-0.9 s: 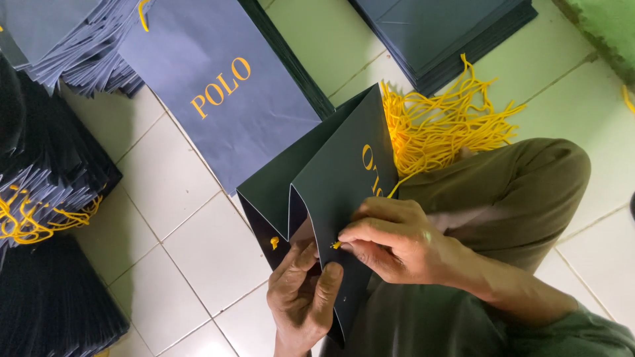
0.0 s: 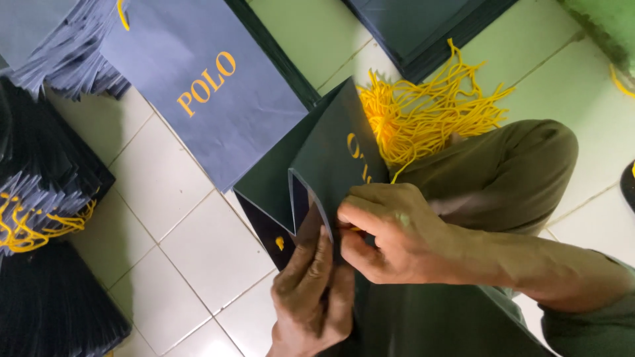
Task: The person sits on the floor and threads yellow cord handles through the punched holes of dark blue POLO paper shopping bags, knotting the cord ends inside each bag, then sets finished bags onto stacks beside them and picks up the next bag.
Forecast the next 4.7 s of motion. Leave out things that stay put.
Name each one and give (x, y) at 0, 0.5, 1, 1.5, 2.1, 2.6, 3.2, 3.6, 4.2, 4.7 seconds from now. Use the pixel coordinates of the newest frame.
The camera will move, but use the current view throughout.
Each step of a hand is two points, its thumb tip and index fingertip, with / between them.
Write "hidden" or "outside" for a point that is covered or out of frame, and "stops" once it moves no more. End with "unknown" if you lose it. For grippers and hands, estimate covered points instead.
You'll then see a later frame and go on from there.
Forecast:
open dark blue POLO paper bag: (316, 193) (318, 208) (318, 209) (328, 203) (328, 199) (346, 192) (371, 215) (373, 210) (363, 204) (353, 213)
yellow cord handle: (354, 229) hidden hidden hidden hidden (385, 173) (353, 187) (348, 180) (343, 187) (351, 179)
left hand: (345, 272)/(334, 230) (343, 264)/(342, 226) (345, 250)/(348, 222) (349, 231)/(349, 220) (350, 225)/(353, 223) (345, 214)/(348, 201) (329, 193)/(330, 191) (314, 181)/(316, 185) (353, 201)/(342, 196) (344, 199)/(320, 209)
right hand: (351, 229)/(359, 231) (349, 222)/(361, 224) (359, 217)/(373, 221) (370, 223)/(376, 228) (376, 212)/(376, 215) (371, 213)/(349, 197) (371, 202)/(359, 197) (380, 192)/(380, 192) (363, 192)/(351, 193) (360, 185)/(362, 176)

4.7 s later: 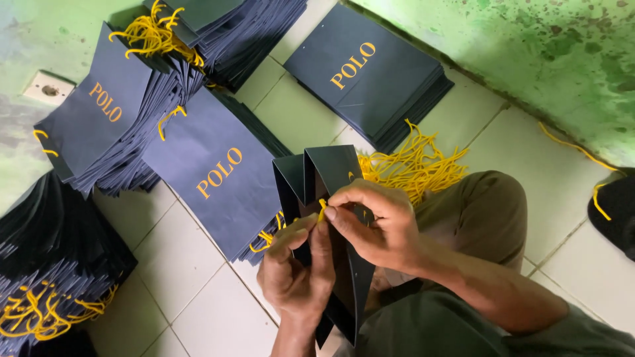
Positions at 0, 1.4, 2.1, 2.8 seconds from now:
yellow cord handle: (322, 210) (314, 224) (326, 246) (329, 245)
left hand: (322, 228)/(302, 235) (302, 229)/(295, 226) (329, 250)/(321, 247) (328, 247)/(321, 253)
right hand: (330, 214)/(329, 205) (336, 228)/(335, 229) (341, 237)/(345, 240) (339, 236)/(338, 241)

